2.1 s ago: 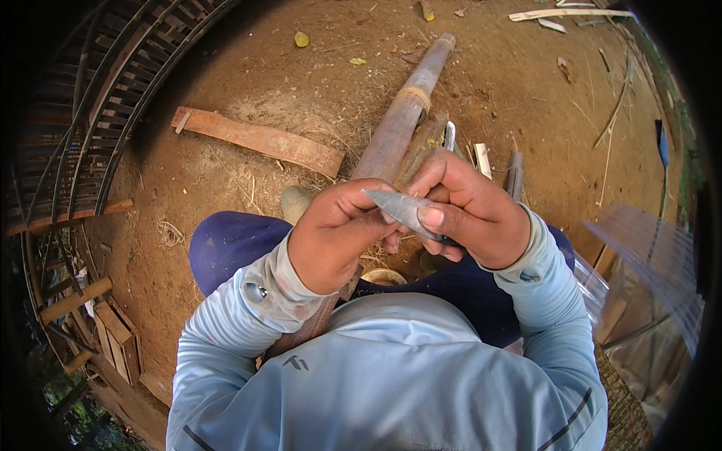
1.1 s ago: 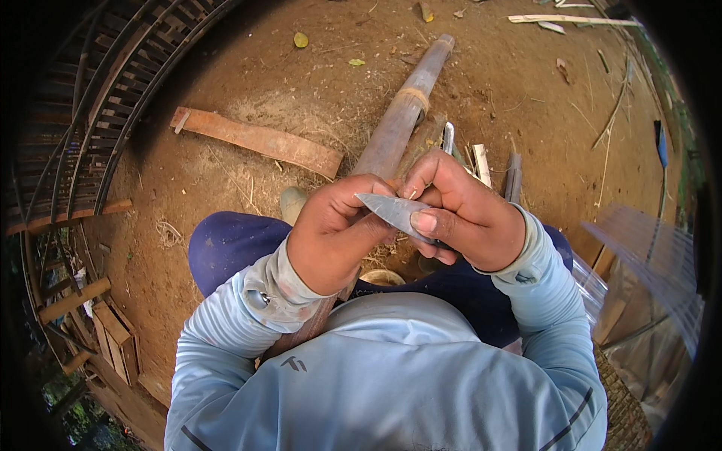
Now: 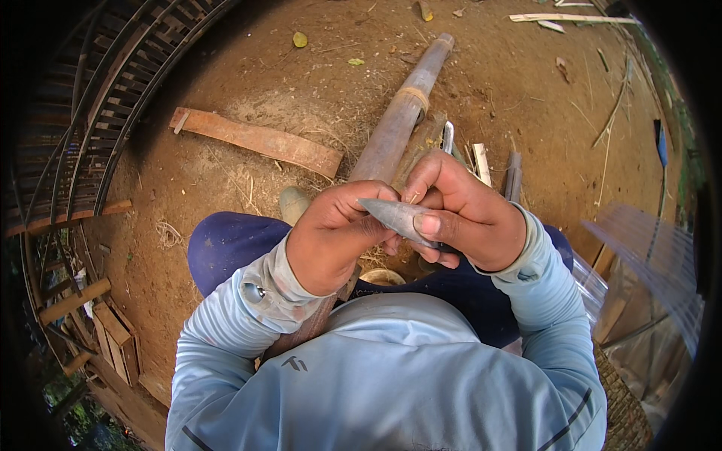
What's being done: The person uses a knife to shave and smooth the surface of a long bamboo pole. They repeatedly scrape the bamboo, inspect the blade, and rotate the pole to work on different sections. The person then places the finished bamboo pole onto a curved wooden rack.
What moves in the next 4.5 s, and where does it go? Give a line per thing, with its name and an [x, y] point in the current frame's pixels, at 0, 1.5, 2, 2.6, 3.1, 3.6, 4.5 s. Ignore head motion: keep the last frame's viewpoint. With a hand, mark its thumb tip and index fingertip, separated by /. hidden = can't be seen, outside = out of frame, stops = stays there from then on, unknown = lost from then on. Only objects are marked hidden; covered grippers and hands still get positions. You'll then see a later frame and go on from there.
knife with black handle: [412, 221] [445, 197] [413, 217] [448, 184] [404, 215] [411, 209] [410, 216]
left hand: [397, 220]/[405, 230] [400, 223]/[394, 228] [396, 224]/[404, 219] [394, 216]/[389, 221] [384, 218]/[387, 212] [383, 217]/[391, 211] [382, 214]/[378, 213]
right hand: [421, 216]/[408, 201] [451, 188]/[428, 174] [421, 212]/[405, 201] [454, 176]/[430, 164] [411, 213]/[398, 201] [421, 203]/[401, 196] [417, 216]/[394, 188]

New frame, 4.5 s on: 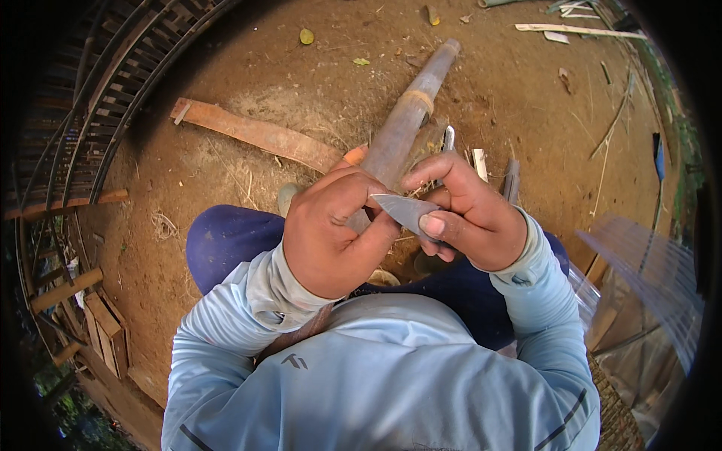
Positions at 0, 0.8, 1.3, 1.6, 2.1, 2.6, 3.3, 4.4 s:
knife with black handle: [419, 216] [462, 161] [502, 137] [519, 153] [535, 155] [526, 155] [523, 158] [522, 166]
tiny bamboo peg: hidden [413, 201] [360, 193] [363, 177] [367, 180] stops
left hand: [390, 213]/[387, 212] [403, 216]/[396, 220] [348, 199]/[340, 199] [354, 180]/[343, 182] [359, 180]/[353, 179] [359, 180]/[353, 179] [364, 177]/[357, 174] [363, 181]/[369, 174]
right hand: [426, 217]/[403, 188] [469, 160]/[442, 145] [502, 138]/[484, 114] [514, 157]/[503, 124] [523, 172]/[518, 125] [517, 170]/[511, 123] [513, 167]/[511, 122] [513, 185]/[511, 128]

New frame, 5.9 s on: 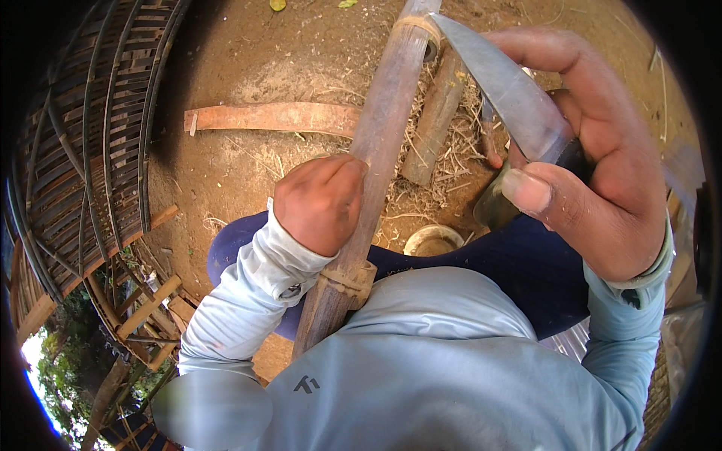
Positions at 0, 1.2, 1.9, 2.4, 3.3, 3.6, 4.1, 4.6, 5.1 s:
knife with black handle: [535, 124] [504, 115] [427, 145] [369, 210] [367, 220] [366, 228] [407, 147] [358, 229] [361, 222]
tiny bamboo peg: hidden [360, 165] [349, 167] [361, 173] [388, 188] [388, 193] [378, 214] [377, 193] [370, 195]
left hand: [355, 178]/[360, 168] [348, 167]/[345, 159] [333, 175]/[344, 162] [343, 207]/[353, 193] [357, 220]/[368, 211] [362, 227]/[369, 217] [356, 232]/[370, 222] [355, 229]/[356, 221] [349, 232]/[351, 222]
right hand: [514, 181]/[499, 46] [488, 156]/[482, 73] [431, 151]/[409, 129] [378, 219]/[369, 190] [380, 225]/[378, 192] [382, 236]/[380, 202] [407, 165]/[402, 144] [372, 238]/[368, 197] [384, 212]/[376, 184]

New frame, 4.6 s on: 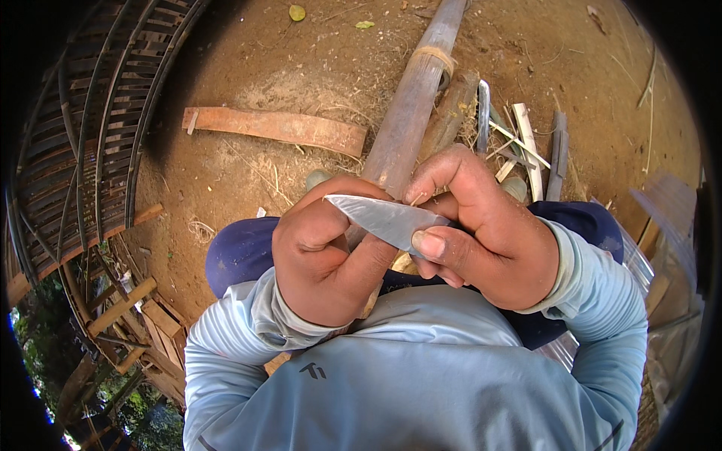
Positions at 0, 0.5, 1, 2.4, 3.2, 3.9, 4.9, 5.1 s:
knife with black handle: [406, 228] [416, 221] [400, 232] [358, 229] [351, 231] [363, 194] [409, 143] [376, 217]
tiny bamboo peg: [415, 201] [411, 201] [407, 202] [368, 200] [359, 201] [343, 211] stops
left hand: [392, 232]/[394, 224] [388, 233]/[397, 223] [382, 230]/[390, 216] [343, 226]/[368, 220] [332, 227]/[358, 225] [328, 222]/[349, 231] [333, 231]/[346, 233] [332, 228]/[346, 229]
right hand: [423, 235]/[414, 202] [443, 212]/[427, 190] [416, 241]/[396, 199] [374, 238]/[362, 208] [366, 241]/[359, 211] [373, 194]/[359, 183] [408, 149]/[392, 142] [381, 221]/[363, 183]

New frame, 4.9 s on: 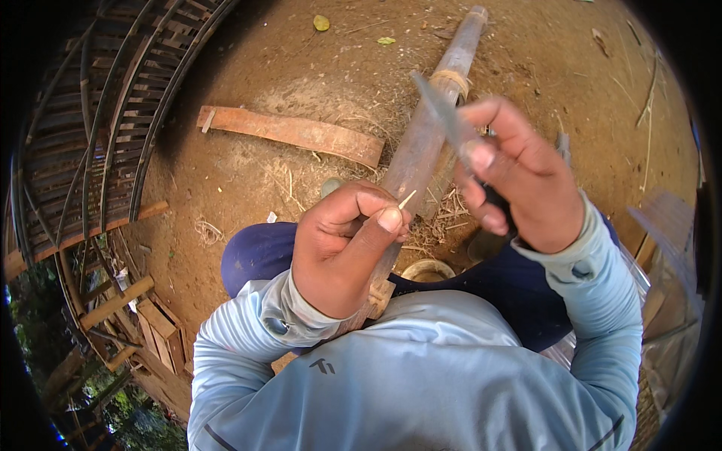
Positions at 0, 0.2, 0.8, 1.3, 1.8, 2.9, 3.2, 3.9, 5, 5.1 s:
knife with black handle: [466, 144] [434, 206] [515, 120] [474, 175] [450, 178] [468, 133] [524, 135] [521, 137] [547, 150] [549, 149]
tiny bamboo peg: [406, 201] [401, 199] [387, 194] [385, 200] [404, 208] [402, 207] [398, 198] [400, 194] hidden hidden
long bamboo pole: [410, 169] [410, 169] [410, 169] [410, 169] [410, 169] [410, 169] [410, 169] [410, 169] [450, 196] [452, 196]
left hand: [389, 220]/[399, 223] [388, 216]/[400, 219] [375, 210]/[383, 218] [373, 209]/[371, 208] [388, 215]/[385, 215] [389, 213]/[388, 205] [390, 203]/[387, 195] [388, 202]/[389, 196] [388, 195]/[387, 189] [388, 195]/[387, 190]
right hand: [470, 147]/[447, 143] [443, 208]/[418, 177] [522, 118]/[491, 96] [461, 195]/[462, 190] [425, 207]/[424, 200] [441, 160]/[443, 148] [487, 120]/[492, 129] [489, 143]/[485, 149] [519, 166]/[503, 165] [521, 173]/[505, 170]

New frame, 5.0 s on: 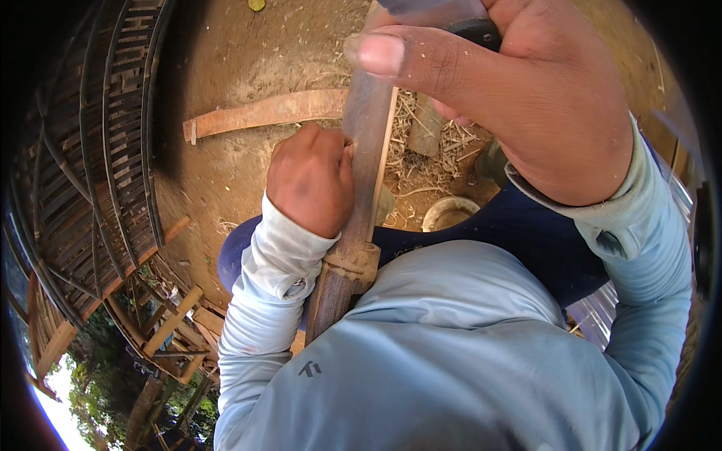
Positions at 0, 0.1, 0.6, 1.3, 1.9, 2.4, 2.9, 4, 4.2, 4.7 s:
knife with black handle: [446, 14] [447, 12] [447, 3] outside outside [402, 106] [394, 146] [396, 130] [403, 135] [413, 49]
left hand: [344, 151]/[341, 145] [343, 151]/[342, 146] [343, 155]/[341, 150] [348, 154]/[341, 149] [346, 159]/[340, 146] [355, 159]/[351, 145] [362, 161]/[360, 145] [366, 159]/[364, 144] [367, 161]/[365, 144] [364, 177]/[344, 127]
right hand: [381, 62]/[394, 70] [388, 71]/[399, 76] [398, 61]/[413, 73] [401, 41]/[431, 55] [420, 23]/[421, 7] [433, 141]/[396, 92] [439, 161]/[402, 124] [441, 152]/[396, 110] [454, 142]/[406, 102] [447, 91]/[421, 43]

